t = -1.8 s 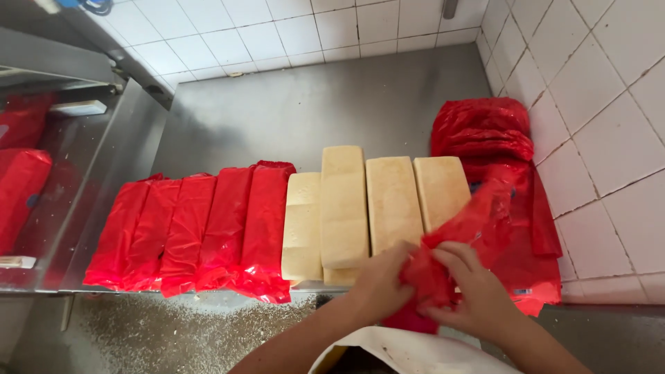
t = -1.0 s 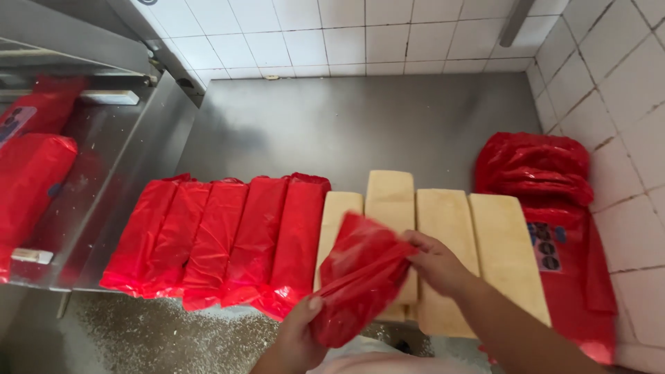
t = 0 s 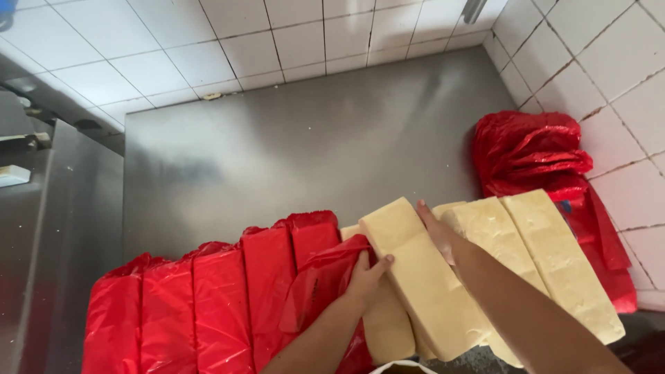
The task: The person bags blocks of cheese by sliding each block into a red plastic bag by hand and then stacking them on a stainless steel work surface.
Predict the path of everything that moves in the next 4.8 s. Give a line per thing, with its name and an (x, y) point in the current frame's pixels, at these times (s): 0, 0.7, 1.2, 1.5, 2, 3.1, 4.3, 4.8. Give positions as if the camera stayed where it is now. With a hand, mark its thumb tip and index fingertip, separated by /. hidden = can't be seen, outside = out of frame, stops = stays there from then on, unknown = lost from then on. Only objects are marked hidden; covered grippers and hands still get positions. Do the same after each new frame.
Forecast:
red plastic bag: (320, 296) (331, 304) (345, 318) (353, 324) (354, 325) (368, 303) (360, 305) (352, 282)
pale yellow cheese block: (424, 278) (429, 273) (439, 292) (442, 296) (433, 295) (401, 336) (393, 355) (415, 277)
left hand: (394, 259)/(373, 246) (417, 305)/(391, 255) (450, 284)/(418, 272) (450, 285)/(421, 273) (434, 288)/(408, 272) (386, 347)/(374, 311) (373, 362)/(363, 325) (402, 245)/(395, 252)
right hand: (408, 197)/(398, 215) (448, 313)/(465, 242) (471, 341)/(495, 307) (493, 373)/(534, 324) outside/(500, 351) (473, 338)/(464, 328) outside outside

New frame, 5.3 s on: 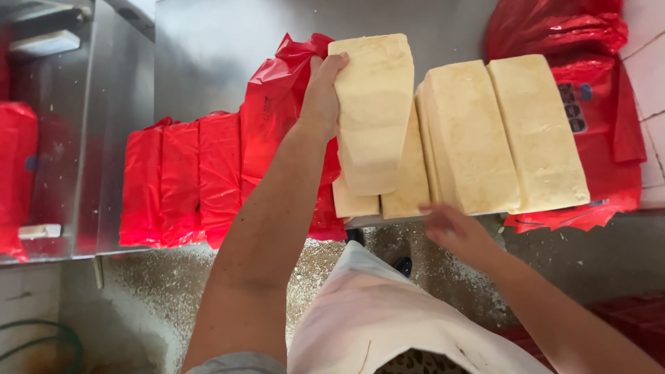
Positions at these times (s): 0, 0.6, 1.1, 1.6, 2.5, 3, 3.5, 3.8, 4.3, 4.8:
red plastic bag: (279, 104) (267, 109) (293, 78) (304, 50) (343, 58) (334, 52) (330, 50) (330, 52) (327, 58) (319, 63)
pale yellow cheese block: (372, 112) (364, 110) (403, 155) (349, 126) (419, 83) (411, 83) (408, 87) (407, 90) (408, 96) (408, 100)
left hand: (343, 59)/(336, 72) (338, 74)/(338, 64) (347, 148)/(368, 123) (329, 148)/(342, 132) (424, 124)/(404, 77) (414, 118)/(389, 84) (410, 125)/(382, 87) (410, 127)/(379, 89) (405, 132)/(386, 96) (413, 127)/(388, 96)
right hand: (429, 234)/(423, 210) (412, 181)/(407, 174) (452, 139)/(455, 127) (425, 243)/(419, 227) (350, 223)/(364, 203) (353, 220)/(362, 200) (351, 223)/(363, 201) (351, 222)/(364, 200) (351, 222)/(357, 222) (368, 204)/(368, 204)

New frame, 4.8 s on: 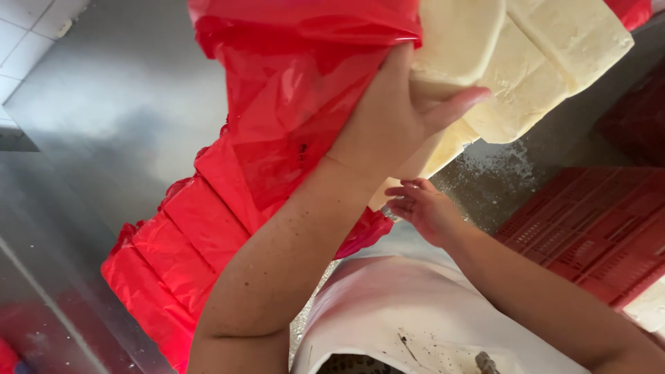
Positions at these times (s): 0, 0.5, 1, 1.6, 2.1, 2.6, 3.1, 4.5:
red plastic bag: (296, 85) (286, 86) (285, 89) (288, 76) (282, 79) (280, 84) (279, 86) (287, 77)
pale yellow cheese block: (449, 68) (436, 75) (436, 78) (431, 75) (427, 73) (425, 76) (428, 78) (437, 70)
left hand: (479, 100)/(410, 74) (473, 100)/(395, 69) (473, 108)/(391, 79) (477, 73)/(399, 60) (464, 78)/(414, 55) (464, 90)/(409, 63) (461, 99)/(412, 72) (469, 67)/(416, 63)
right hand: (406, 186)/(403, 185) (402, 183)/(405, 184) (413, 209)/(412, 205) (412, 184)/(428, 174) (413, 180)/(428, 175) (418, 183)/(426, 176) (417, 180)/(427, 176) (416, 177)/(426, 177)

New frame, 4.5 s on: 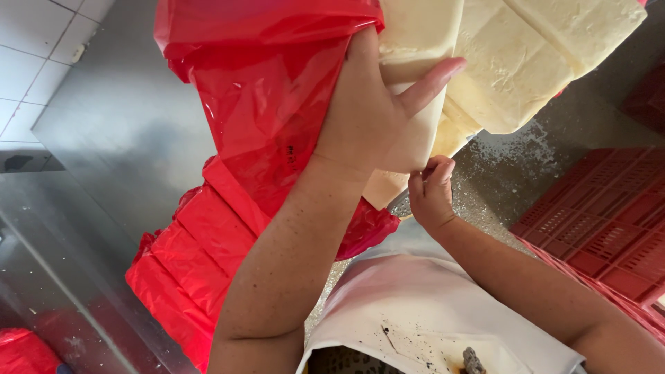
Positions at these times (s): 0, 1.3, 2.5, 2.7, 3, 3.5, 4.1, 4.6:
red plastic bag: (265, 88) (292, 74) (349, 84) (304, 36) (355, 49) outside (408, 55) (399, 94)
pale yellow cheese block: (416, 68) (467, 39) (476, 57) (427, 99) (413, 188) (409, 170) (409, 170) (387, 137)
left hand: (448, 62)/(395, 62) (483, 59)/(403, 40) (472, 76)/(404, 73) (376, 60)/(367, 62) (366, 148)/(354, 107) (347, 114)/(321, 98) (352, 179)/(338, 165) (351, 161)/(351, 139)
right hand: (419, 172)/(429, 171) (418, 174)/(431, 173) (469, 68)/(463, 43) (439, 143)/(435, 117) (416, 37)/outside (443, 45)/outside (454, 143)/(445, 139) (393, 145)/(379, 123)

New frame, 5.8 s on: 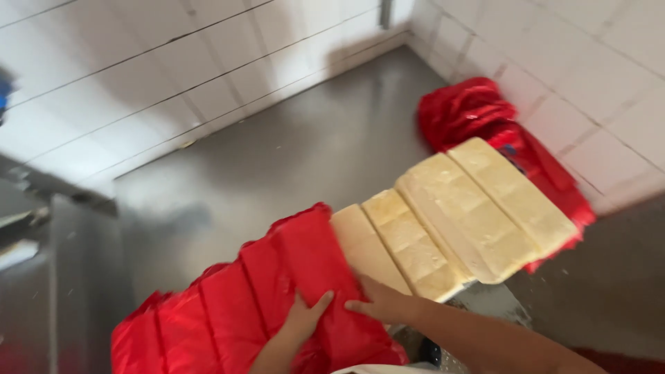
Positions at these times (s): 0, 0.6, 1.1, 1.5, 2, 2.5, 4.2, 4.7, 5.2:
red plastic bag: (327, 286) (363, 257) (416, 243) stops
pale yellow cheese block: (468, 218) (468, 218) (468, 218) (468, 218) (468, 218) (468, 218) (466, 216) (455, 224) (453, 230)
red plastic bag: (540, 177) (540, 177) (540, 177) (550, 182) (620, 137) (658, 185) hidden hidden (379, 244)
left hand: (330, 293)/(309, 286) (354, 301)/(331, 266) unknown
right hand: (344, 302)/(338, 270) outside (537, 226)/(538, 210) (533, 246)/(526, 219) (635, 159)/(614, 153) (569, 206)/(559, 193) (506, 241)/(492, 253) (479, 270)/(474, 274) (488, 230)/(467, 225)

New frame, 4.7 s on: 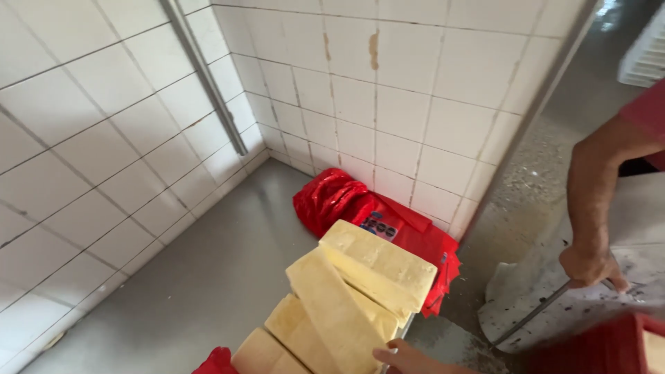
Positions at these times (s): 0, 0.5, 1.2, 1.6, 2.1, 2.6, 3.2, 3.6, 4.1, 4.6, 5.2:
pale yellow cheese block: (338, 312) (339, 316) (316, 345) (286, 306) (279, 330) (279, 347) (343, 285) (327, 315) (328, 345) (338, 343) (338, 343)
red plastic bag: hidden outside (230, 360) (197, 346) (200, 339) (200, 352) outside (251, 362) (278, 302) (307, 288) (322, 317)
right hand: (377, 346)/(382, 348) (365, 305)/(353, 305) (374, 306)/(349, 330) outside/(394, 366) (403, 368)/(402, 365) outside/(371, 357) (377, 240)/(364, 234) (353, 298)/(343, 288) (318, 278)/(308, 254) (315, 281)/(324, 271) (381, 338)/(372, 315)

